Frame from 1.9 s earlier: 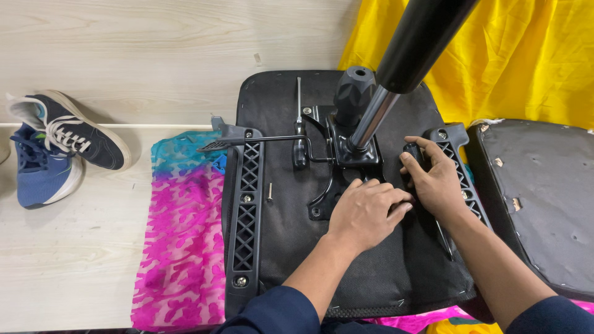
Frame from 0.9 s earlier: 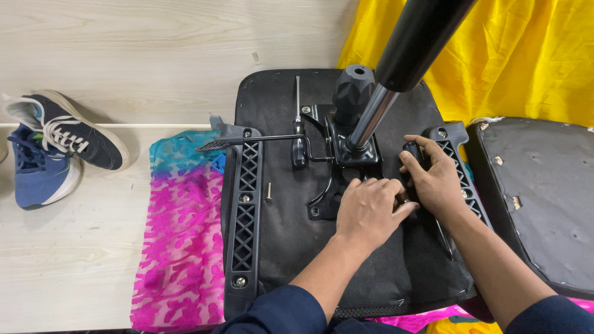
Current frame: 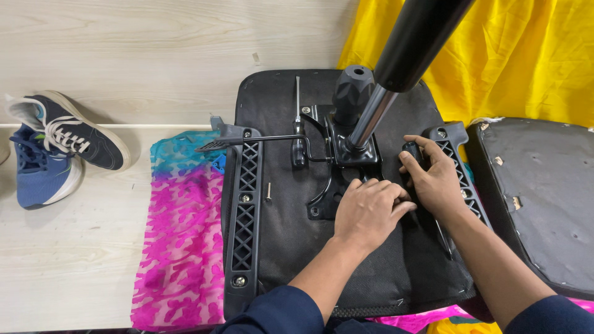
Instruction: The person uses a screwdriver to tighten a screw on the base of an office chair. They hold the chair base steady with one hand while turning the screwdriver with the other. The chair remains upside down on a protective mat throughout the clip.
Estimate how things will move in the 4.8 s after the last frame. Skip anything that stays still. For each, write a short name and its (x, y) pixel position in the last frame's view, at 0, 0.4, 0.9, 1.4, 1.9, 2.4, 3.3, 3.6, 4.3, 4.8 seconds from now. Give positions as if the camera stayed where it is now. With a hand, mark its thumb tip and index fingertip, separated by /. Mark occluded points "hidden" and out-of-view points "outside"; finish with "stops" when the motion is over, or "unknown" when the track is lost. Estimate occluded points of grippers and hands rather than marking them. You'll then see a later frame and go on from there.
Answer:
left hand: (414, 206)/(400, 202) (414, 208)/(397, 208) (414, 205)/(400, 203) (413, 204)/(405, 193) (418, 206)/(400, 203) (413, 204)/(403, 203) (414, 207)/(401, 204) (413, 205)/(397, 203) (416, 204)/(403, 190) (416, 203)/(405, 200)

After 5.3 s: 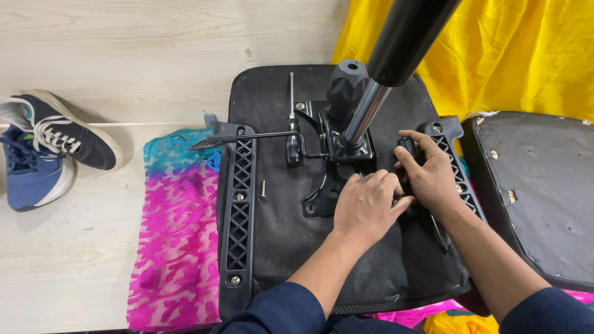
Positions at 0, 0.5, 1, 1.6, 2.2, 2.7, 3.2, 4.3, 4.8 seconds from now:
black-handled screwdriver: (420, 183) (418, 183) (417, 182) (418, 182) (418, 184) (419, 185) (419, 186) (393, 175) (369, 158)
silver screw: hidden hidden hidden hidden (401, 190) (350, 173) (296, 175) hidden hidden
left hand: (411, 200)/(394, 198) (405, 203)/(400, 199) (407, 200)/(391, 195) (406, 194)/(392, 199) (405, 190)/(389, 203) (349, 172)/(338, 178) (300, 178)/(291, 179) (306, 163)/(278, 156) (304, 168)/(277, 156)
right hand: (396, 150)/(399, 134) (396, 150)/(399, 134) (395, 150)/(397, 134) (396, 151)/(398, 135) (395, 152)/(397, 136) (396, 152)/(398, 136) (396, 155)/(398, 138) (373, 150)/(366, 122) (351, 149)/(341, 109)

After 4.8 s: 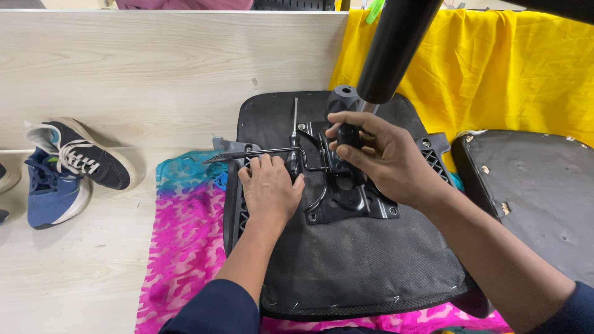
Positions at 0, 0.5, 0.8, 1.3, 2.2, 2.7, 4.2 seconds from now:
black-handled screwdriver: (355, 160) (356, 156) (343, 131) (327, 118) (313, 103) (315, 89) (321, 86)
left hand: (303, 177)/(278, 168) (294, 173)/(273, 169) (294, 175)/(270, 169) (294, 163)/(280, 158) (300, 167)/(299, 144) stops
right hand: (339, 152)/(330, 120) (343, 153)/(338, 123) (334, 124)/(335, 94) (318, 108)/(326, 85) (307, 101)/(307, 67) (313, 81)/(318, 51) (318, 70)/(327, 45)

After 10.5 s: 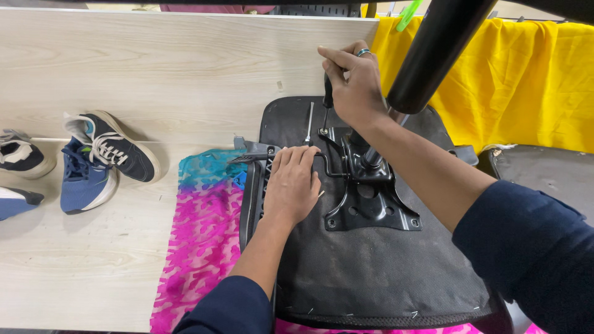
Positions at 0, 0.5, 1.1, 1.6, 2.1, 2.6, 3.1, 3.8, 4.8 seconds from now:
right hand: (325, 64)/(320, 52) (327, 62)/(320, 49) (321, 63)/(315, 49) (319, 65)/(318, 49) (322, 66)/(320, 47) (318, 66)/(315, 50) (322, 59)/(326, 43) (323, 68)/(337, 68) (330, 59)/(345, 60)

